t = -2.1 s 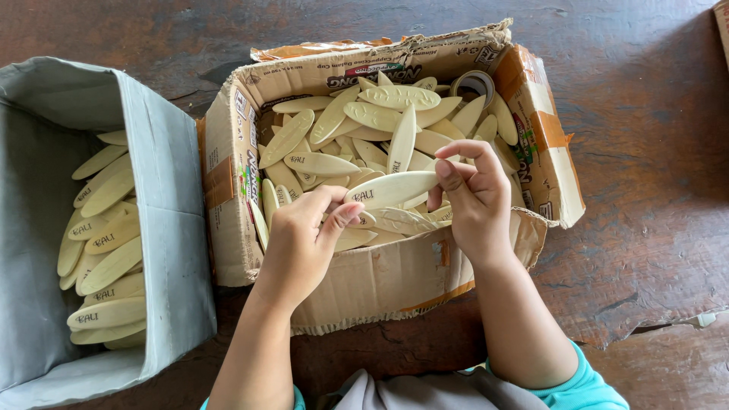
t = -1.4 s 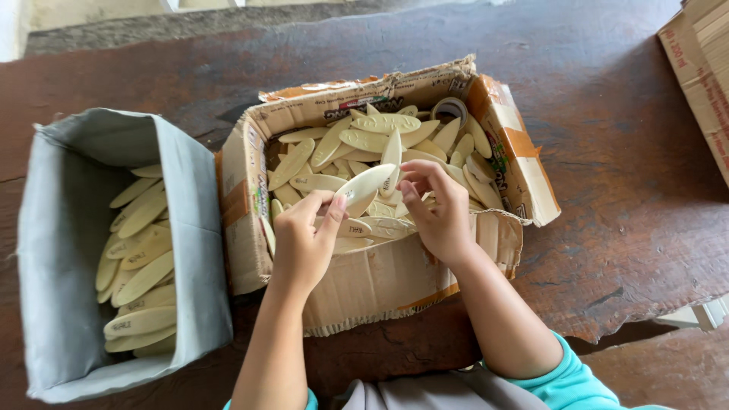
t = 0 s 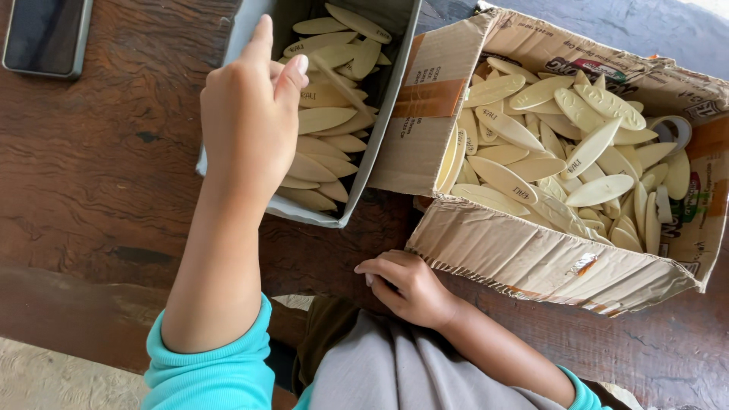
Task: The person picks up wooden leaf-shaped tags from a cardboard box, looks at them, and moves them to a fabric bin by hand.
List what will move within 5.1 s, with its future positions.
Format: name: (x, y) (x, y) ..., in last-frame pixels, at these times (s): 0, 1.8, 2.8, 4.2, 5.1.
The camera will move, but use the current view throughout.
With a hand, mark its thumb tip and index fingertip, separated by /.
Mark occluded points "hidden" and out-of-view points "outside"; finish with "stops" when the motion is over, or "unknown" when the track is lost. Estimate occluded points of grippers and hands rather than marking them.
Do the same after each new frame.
wooden leaf-shaped BALI tag: (339, 87) (355, 69) stops
wooden leaf-shaped BALI tag: hidden hidden hidden (613, 125) (617, 109)
right hand: (369, 275)/(358, 270) (633, 187)/(622, 171) (536, 175)/(535, 138) (634, 128)/(623, 120) (645, 117)/(637, 106)

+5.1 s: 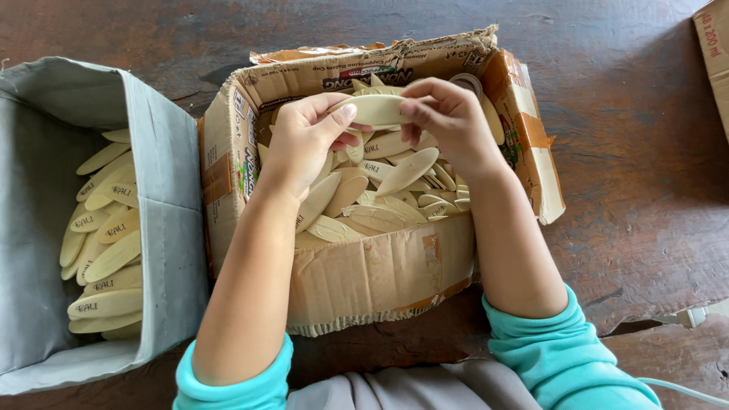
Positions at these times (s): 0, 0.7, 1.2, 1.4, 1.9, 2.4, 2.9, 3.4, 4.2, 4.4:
wooden leaf-shaped BALI tag: (374, 110) (376, 124) (373, 122) (374, 109) (382, 104) (384, 121) (384, 117) (383, 118) (388, 108) (390, 111)
left hand: (356, 109)/(366, 104) (382, 88)/(393, 86) (374, 85)/(381, 114) (359, 63)/(377, 90) (365, 88)/(381, 86) (370, 107)/(396, 100) (361, 106)/(389, 96) (365, 102)/(391, 92) (384, 110)/(395, 91) (379, 96)/(395, 88)
right hand: (405, 103)/(398, 95) (378, 143)/(386, 137) (390, 117)/(397, 104) (401, 99)/(402, 105) (420, 80)/(411, 100) (408, 97)/(410, 114) (385, 127)/(400, 116) (387, 118)/(397, 112) (394, 105)/(399, 109) (394, 106)/(400, 110)

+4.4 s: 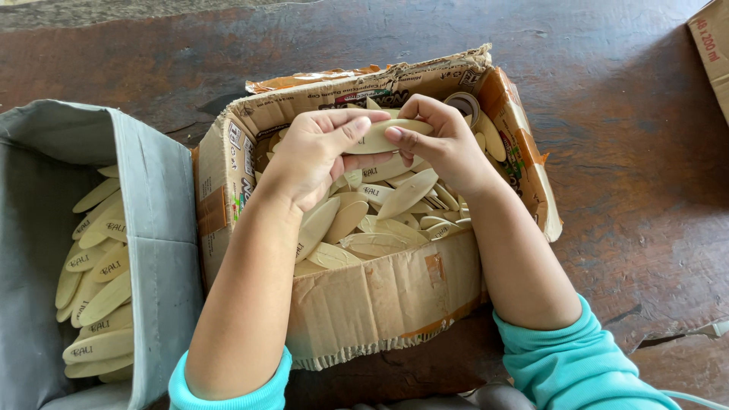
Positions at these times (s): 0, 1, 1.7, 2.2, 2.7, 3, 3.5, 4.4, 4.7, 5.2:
wooden leaf-shaped BALI tag: (385, 136) (386, 131) (384, 126) (383, 124) (380, 133) (380, 130) (378, 129) (386, 117) (399, 113) (401, 113)
left hand: (373, 123)/(389, 113) (360, 125)/(386, 111) (349, 144)/(385, 108) (355, 134)/(384, 106) (372, 132)/(384, 112) (371, 137)/(382, 110) (368, 136)/(379, 110) (362, 130)/(381, 99) (390, 141)/(378, 86) (377, 144)/(374, 85)
right hand: (389, 131)/(395, 134) (391, 127)/(397, 130) (390, 124)/(399, 119) (381, 133)/(397, 114) (392, 119)/(397, 120) (392, 122)/(398, 117) (393, 120)/(395, 118) (391, 123)/(398, 105) (381, 137)/(413, 63) (404, 102)/(409, 76)

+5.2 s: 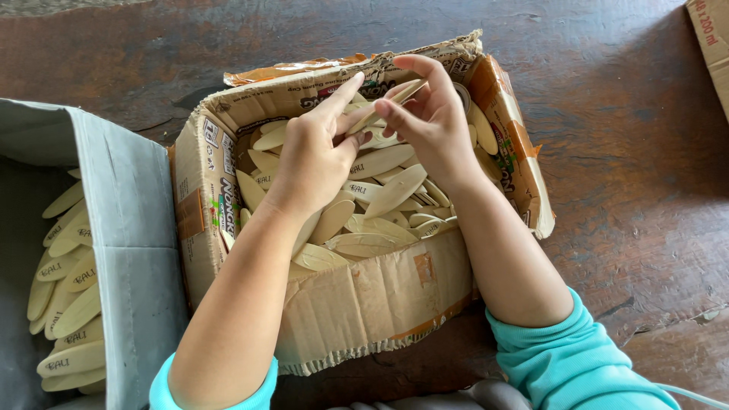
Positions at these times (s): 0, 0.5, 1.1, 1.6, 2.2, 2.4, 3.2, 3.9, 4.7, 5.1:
left hand: (360, 139)/(356, 76) (359, 128)/(366, 80) (371, 134)/(379, 114) (358, 121)/(365, 108) (341, 115)/(359, 104) (339, 112)/(353, 102) (344, 111)/(349, 90) (324, 99)/(346, 97) (345, 105)/(347, 103) (336, 100)/(340, 100)
right hand: (387, 93)/(393, 65) (419, 76)/(407, 75) (398, 87)/(412, 71) (356, 145)/(386, 60) (417, 77)/(404, 87) (410, 81)/(408, 90) (397, 94)/(406, 85) (398, 93)/(405, 81) (378, 112)/(388, 77) (393, 95)/(395, 85)

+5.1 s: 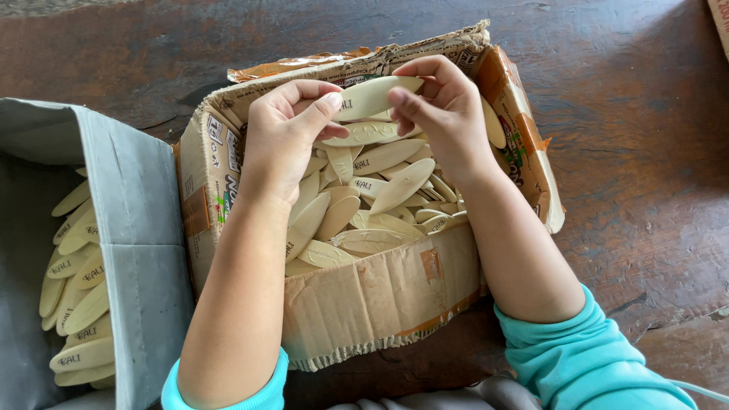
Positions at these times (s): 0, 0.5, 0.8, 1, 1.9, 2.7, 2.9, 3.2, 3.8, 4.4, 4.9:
wooden leaf-shaped BALI tag: (375, 98) (375, 104) (376, 108) (377, 108) (370, 100) (375, 91) (374, 86) (386, 84) (393, 90) (382, 100) (391, 104)
left hand: (339, 95)/(343, 95) (344, 96)/(343, 95) (341, 105)/(347, 102) (338, 105)/(345, 102) (332, 89)/(336, 95) (358, 108)/(345, 84) (351, 97)/(344, 83) (365, 100)/(352, 110) (374, 112)/(357, 126) (356, 98)/(357, 120) (377, 113)/(361, 141)
right hand: (397, 89)/(399, 79) (396, 87)/(403, 94) (400, 84)/(396, 111) (397, 86)/(404, 113) (367, 123)/(384, 95) (408, 79)/(393, 79) (419, 67)/(394, 78) (393, 98)/(394, 88) (433, 61)/(405, 74) (396, 85)/(391, 89) (389, 99)/(402, 85)

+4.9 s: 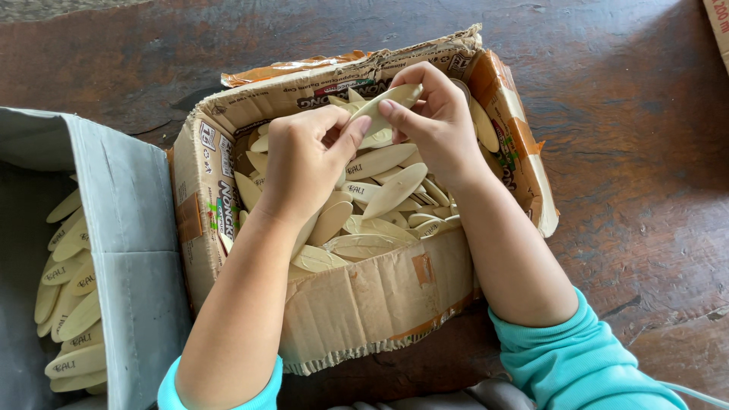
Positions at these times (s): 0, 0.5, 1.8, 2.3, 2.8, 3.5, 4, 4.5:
wooden leaf-shaped BALI tag: (382, 110) (360, 101) (362, 108) (363, 103) (372, 103) (375, 103) (382, 96) (370, 103)
left hand: (367, 120)/(351, 148) (334, 92)/(340, 115) (327, 89)/(346, 110) (345, 109)/(342, 116) (359, 119)/(352, 110) (359, 119)/(351, 146) (359, 122)/(375, 144) (327, 96)/(346, 115)
right hand: (379, 105)/(393, 91) (398, 83)/(380, 99) (379, 102)/(383, 112) (376, 101)/(375, 100) (388, 93)/(385, 85) (418, 70)/(405, 81) (356, 144)/(397, 43) (421, 71)/(403, 82)

